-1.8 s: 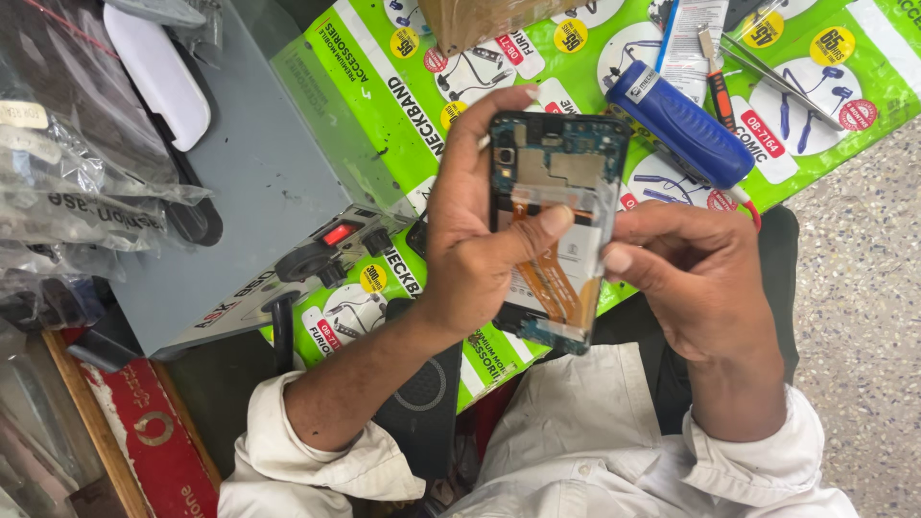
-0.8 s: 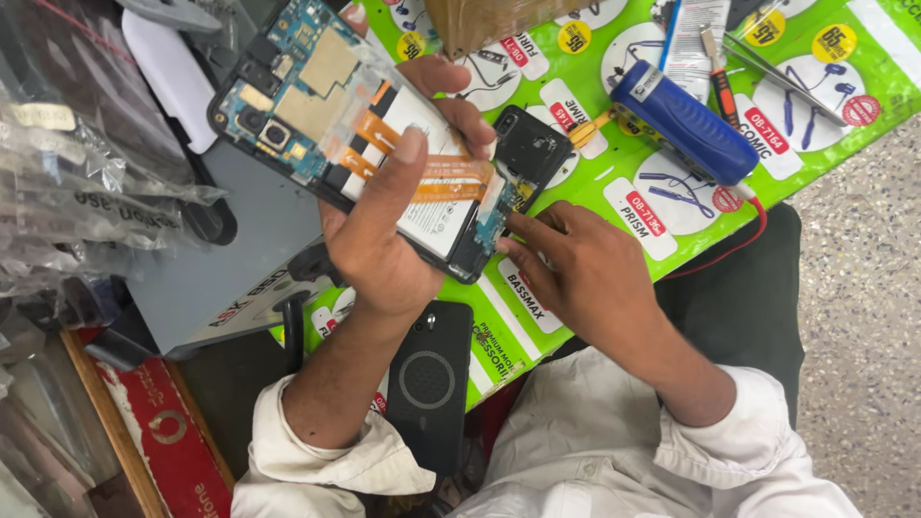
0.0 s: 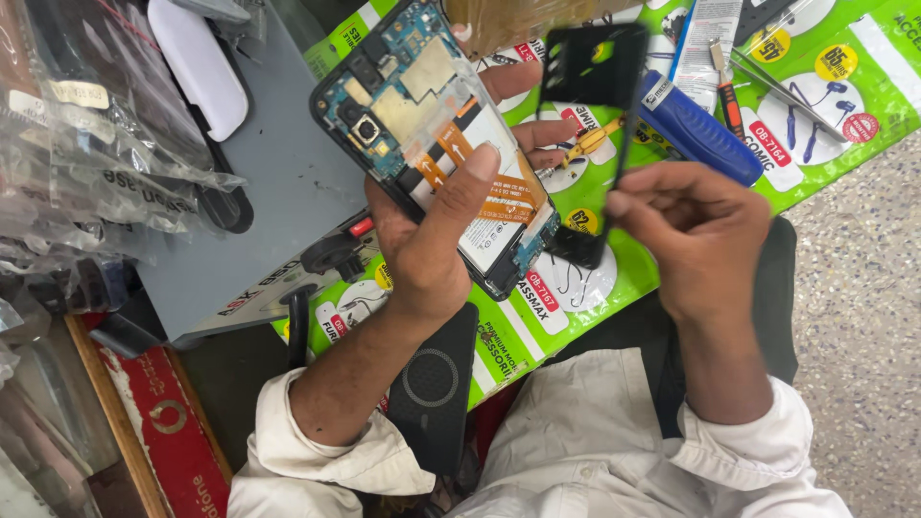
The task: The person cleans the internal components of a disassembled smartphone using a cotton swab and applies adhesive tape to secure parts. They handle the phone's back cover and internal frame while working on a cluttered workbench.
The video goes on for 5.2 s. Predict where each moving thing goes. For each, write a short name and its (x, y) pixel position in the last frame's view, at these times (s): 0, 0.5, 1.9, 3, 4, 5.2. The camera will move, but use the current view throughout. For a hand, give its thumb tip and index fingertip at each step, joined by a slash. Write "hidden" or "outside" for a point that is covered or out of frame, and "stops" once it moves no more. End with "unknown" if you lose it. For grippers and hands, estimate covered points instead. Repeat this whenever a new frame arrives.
disassembled smartphone with orange flex cables: (436, 151) (533, 173) (536, 216) (550, 263) (525, 288) (499, 295)
black plastic phone frame: (587, 144) (735, 135) (530, 207) (548, 265) (523, 296) (497, 310)
left hand: (473, 157)/(467, 72) (457, 88)/(575, 98) (467, 126)/(492, 113) (526, 245)/(535, 210) (506, 306)/(483, 207) (428, 345)/(415, 245)
right hand: (618, 204)/(631, 184) (799, 202)/(798, 162) (608, 298)/(606, 280) (620, 270)/(602, 253) (567, 328)/(572, 281) (569, 306)/(561, 268)

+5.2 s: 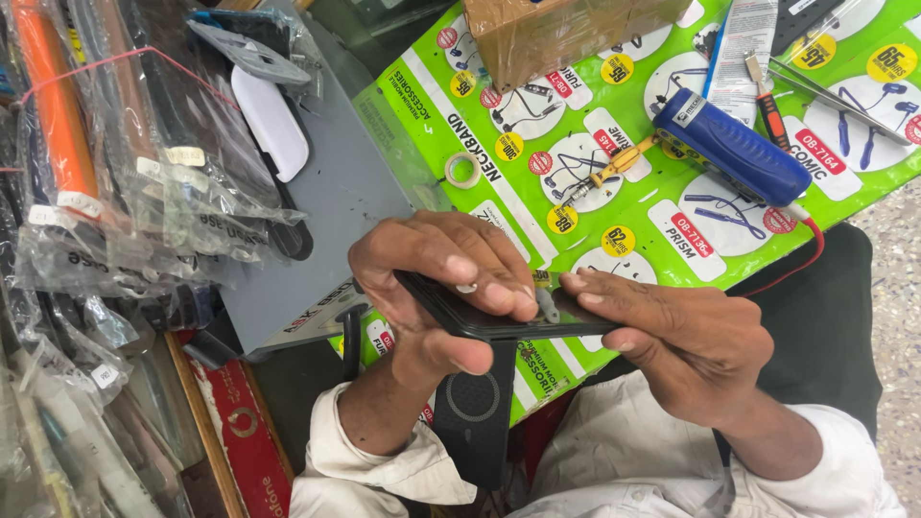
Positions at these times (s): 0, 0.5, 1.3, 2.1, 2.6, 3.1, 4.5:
disassembled smartphone with orange flex cables: (532, 314) (520, 252) (577, 233) (612, 204) (623, 210) (621, 217) (624, 193)
black plastic phone frame: (530, 328) (520, 246) (574, 235) (610, 208) (622, 215) (621, 220) (624, 193)
left hand: (464, 360)/(451, 269) (438, 202)/(426, 186) (487, 181)/(500, 161) (533, 202)/(538, 167) (597, 214)/(590, 195) (624, 231)/(608, 213) (475, 155)/(508, 151)
right hand: (605, 324)/(596, 286) (646, 284)/(633, 254) (738, 319)/(735, 217) (683, 234)/(704, 205) (661, 226)/(666, 203) (658, 227)/(659, 207) (697, 224)/(726, 195)

